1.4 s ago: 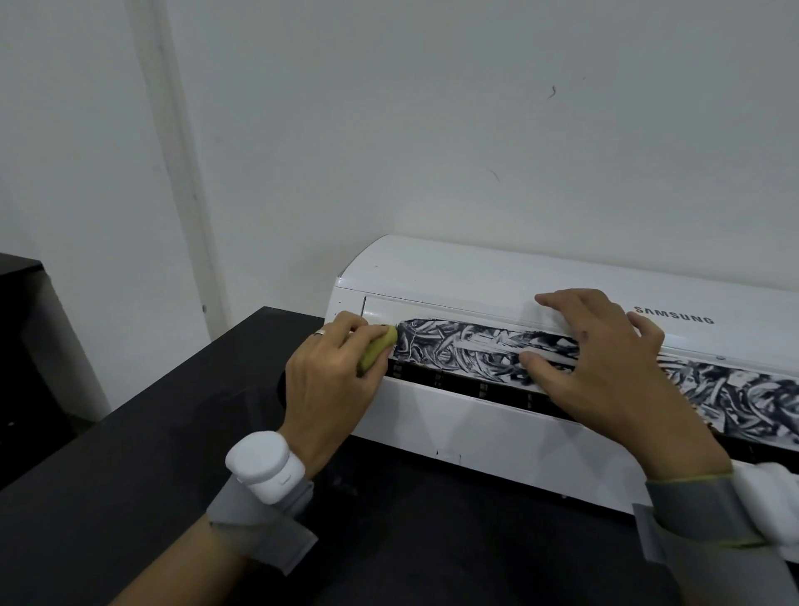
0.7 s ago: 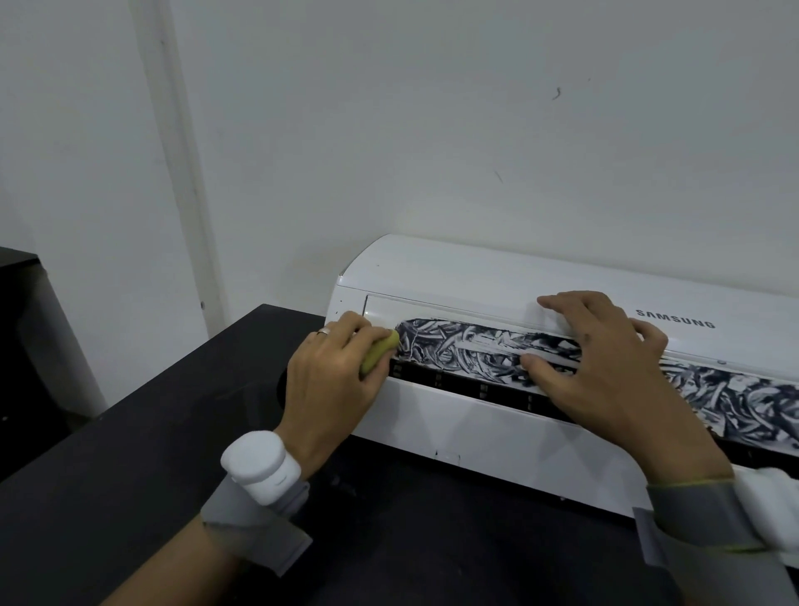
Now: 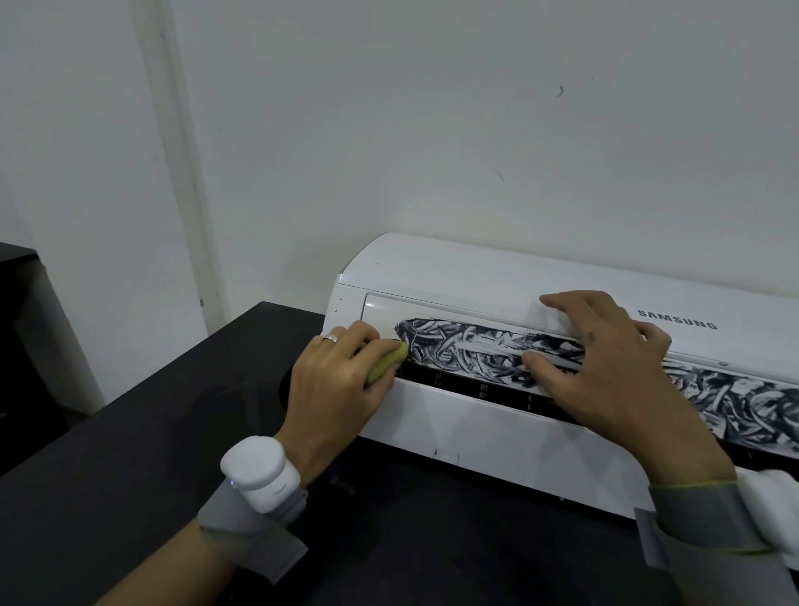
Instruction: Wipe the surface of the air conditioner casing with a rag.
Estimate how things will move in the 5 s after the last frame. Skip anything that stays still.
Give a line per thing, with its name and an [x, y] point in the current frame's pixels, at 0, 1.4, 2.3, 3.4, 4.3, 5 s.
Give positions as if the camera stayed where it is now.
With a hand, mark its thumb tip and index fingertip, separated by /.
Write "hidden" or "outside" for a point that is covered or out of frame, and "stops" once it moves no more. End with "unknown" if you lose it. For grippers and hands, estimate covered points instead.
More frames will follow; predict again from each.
yellow and black rag: [387, 361] [376, 334] [412, 378] [407, 365] [419, 376] [425, 377]
left hand: [398, 350]/[392, 344] [386, 320]/[378, 311] [423, 365]/[418, 355] [418, 350]/[413, 341] [432, 361]/[426, 353] [435, 362]/[431, 354]

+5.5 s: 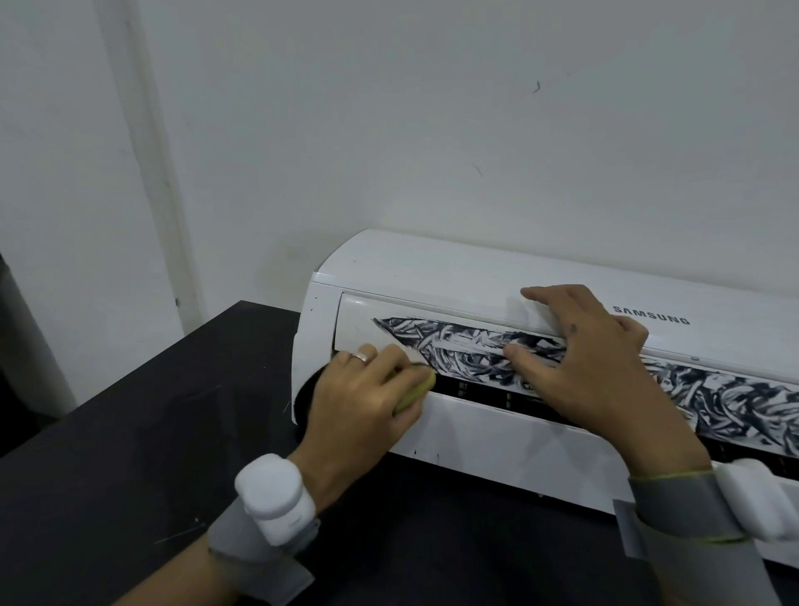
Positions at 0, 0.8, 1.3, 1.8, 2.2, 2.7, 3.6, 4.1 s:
yellow and black rag: [415, 390] [393, 476] [404, 471] [411, 437] [417, 468] [436, 472] [426, 605] outside
left hand: [423, 372]/[421, 368] [440, 356]/[455, 372] [387, 403]/[419, 410] [377, 342]/[400, 386] [419, 383]/[448, 403] [376, 385]/[397, 386] [326, 555]/[344, 532] outside/[445, 573]
right hand: [505, 342]/[513, 289] [392, 419]/[413, 369] [452, 349]/[452, 333] [470, 411]/[467, 286] [433, 419]/[477, 334] [598, 451]/[571, 418] [572, 594]/[563, 542] outside

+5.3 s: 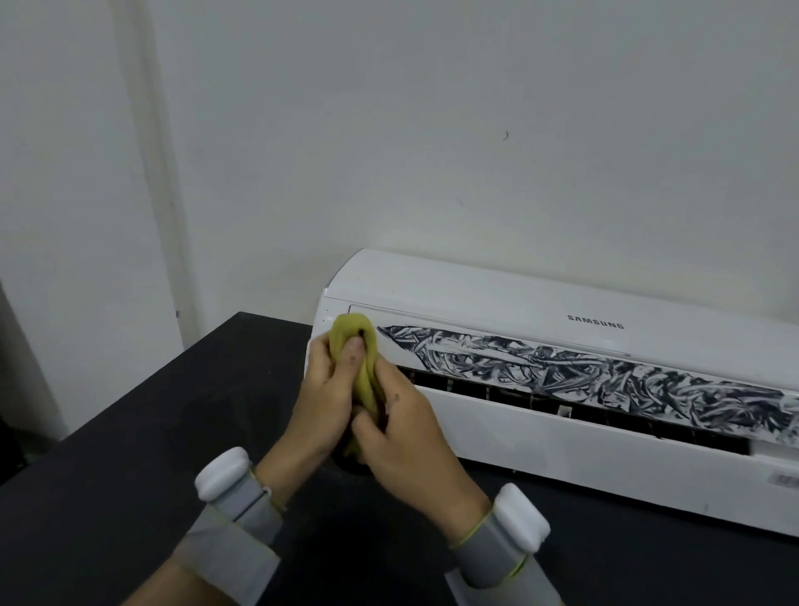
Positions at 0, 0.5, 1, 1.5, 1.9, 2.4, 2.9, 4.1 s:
yellow and black rag: [363, 372] [352, 314] [368, 325] [373, 329] [378, 329] [385, 333] [395, 348] [399, 333]
left hand: [364, 333]/[358, 339] [371, 314]/[334, 294] [379, 327]/[357, 310] [388, 326]/[362, 306] [394, 325]/[372, 315] [395, 333]/[372, 323] [398, 350]/[383, 332] [408, 323]/[395, 312]
right hand: [356, 409]/[343, 361] [472, 382]/[486, 308] [581, 355]/[602, 285] [554, 316]/[546, 294] [505, 319]/[498, 327] [499, 326]/[494, 320] [499, 327]/[494, 321] [493, 330]/[493, 309]

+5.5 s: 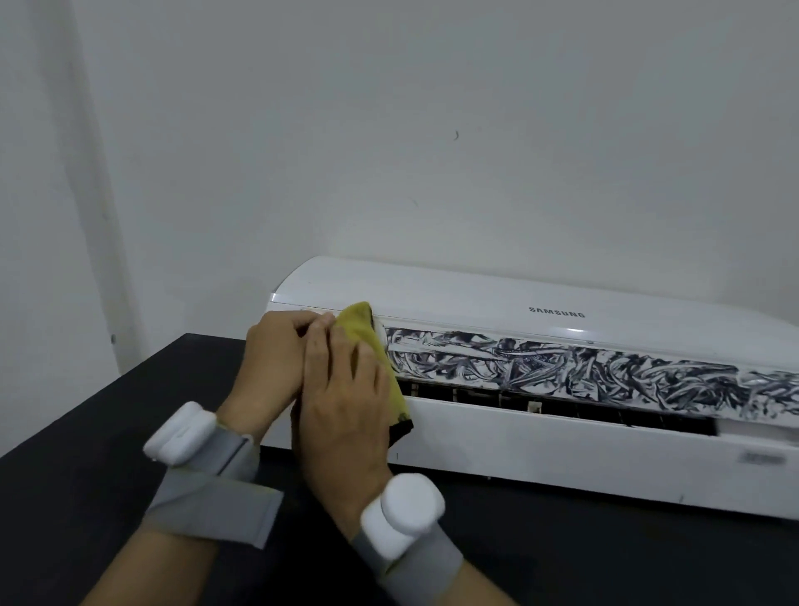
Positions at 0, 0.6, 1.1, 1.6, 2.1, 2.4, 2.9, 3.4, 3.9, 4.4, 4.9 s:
yellow and black rag: [370, 344] [330, 342] [368, 330] [386, 326] [370, 315] [396, 316] [429, 324] [438, 338] [455, 337] [469, 350] [403, 330]
left hand: [330, 317]/[342, 333] [272, 336]/[293, 306] [319, 370]/[335, 326] [321, 380]/[337, 334] [323, 377]/[328, 329] [319, 381]/[325, 332] [322, 382]/[338, 332] stops
right hand: [315, 383]/[323, 335] [300, 350]/[297, 327] [371, 355]/[364, 330] [387, 346]/[381, 308] [368, 329]/[367, 302] [382, 326]/[392, 305] [440, 352]/[428, 313] [440, 367]/[441, 344] [468, 361]/[468, 328] [450, 368]/[466, 356] [392, 358]/[398, 319]

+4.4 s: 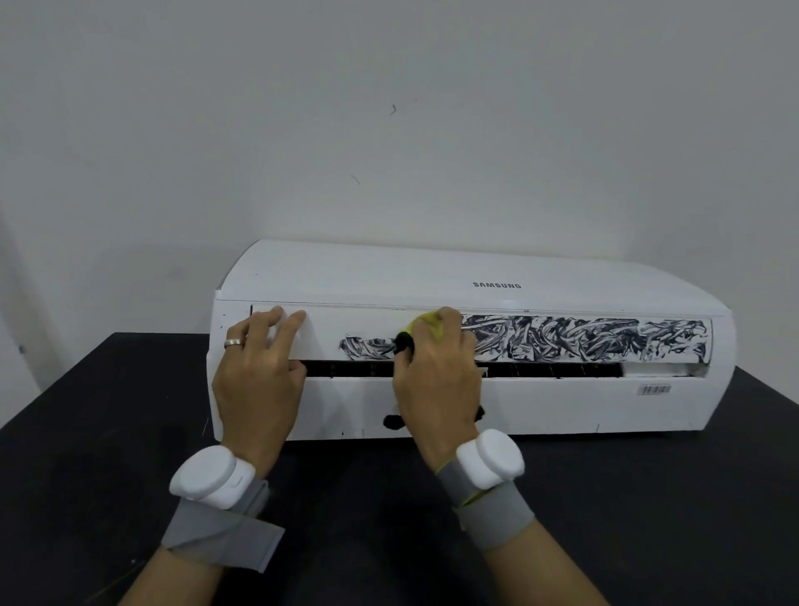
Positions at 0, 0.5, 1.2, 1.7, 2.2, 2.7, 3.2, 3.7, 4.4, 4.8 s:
yellow and black rag: [422, 330] [358, 317] [369, 354] [382, 326] [389, 340] [376, 362] [385, 330] [381, 354] [380, 350] [397, 342]
left hand: [278, 368]/[290, 321] [280, 369]/[291, 320] [276, 368]/[292, 319] [276, 368]/[290, 319] [276, 366]/[290, 319] [278, 367]/[287, 317] [280, 370]/[284, 320] [310, 369]/[329, 323] [323, 378]/[336, 328] [322, 377]/[337, 326]
right hand: [406, 349]/[420, 336] [350, 345]/[352, 307] [371, 375]/[363, 355] [383, 350]/[378, 325] [391, 365]/[385, 342] [385, 377]/[370, 360] [393, 355]/[387, 323] [374, 376]/[378, 345] [377, 359]/[379, 334] [403, 361]/[398, 329]

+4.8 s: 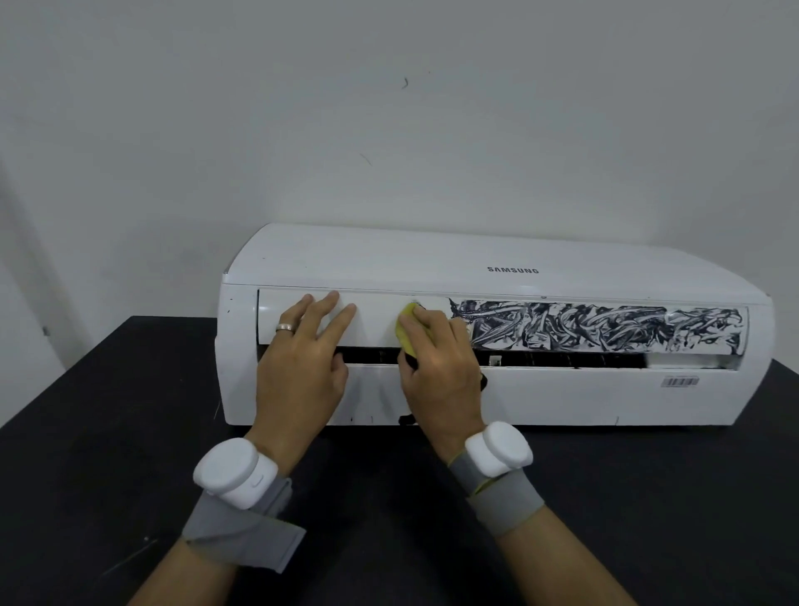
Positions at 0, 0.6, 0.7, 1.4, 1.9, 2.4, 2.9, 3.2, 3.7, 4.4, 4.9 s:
yellow and black rag: [407, 329] [376, 312] [410, 308] [424, 324] [411, 308] [428, 311] [440, 303] [440, 303] [463, 293] [436, 311] [522, 288]
left hand: [330, 363]/[345, 312] [327, 365]/[345, 312] [327, 363]/[346, 311] [329, 362]/[344, 311] [329, 362]/[344, 311] [331, 361]/[345, 311] [333, 363]/[346, 312] [333, 362]/[345, 312] [333, 362]/[345, 311] [347, 365]/[346, 312] [373, 349]/[355, 301]
right hand: [413, 348]/[408, 315] [380, 328]/[377, 305] [409, 331]/[410, 301] [421, 346]/[422, 323] [415, 333]/[416, 305] [436, 327]/[437, 296] [447, 329]/[446, 305] [449, 322]/[445, 302] [472, 307]/[465, 295] [443, 326]/[439, 309] [512, 288]/[509, 271]

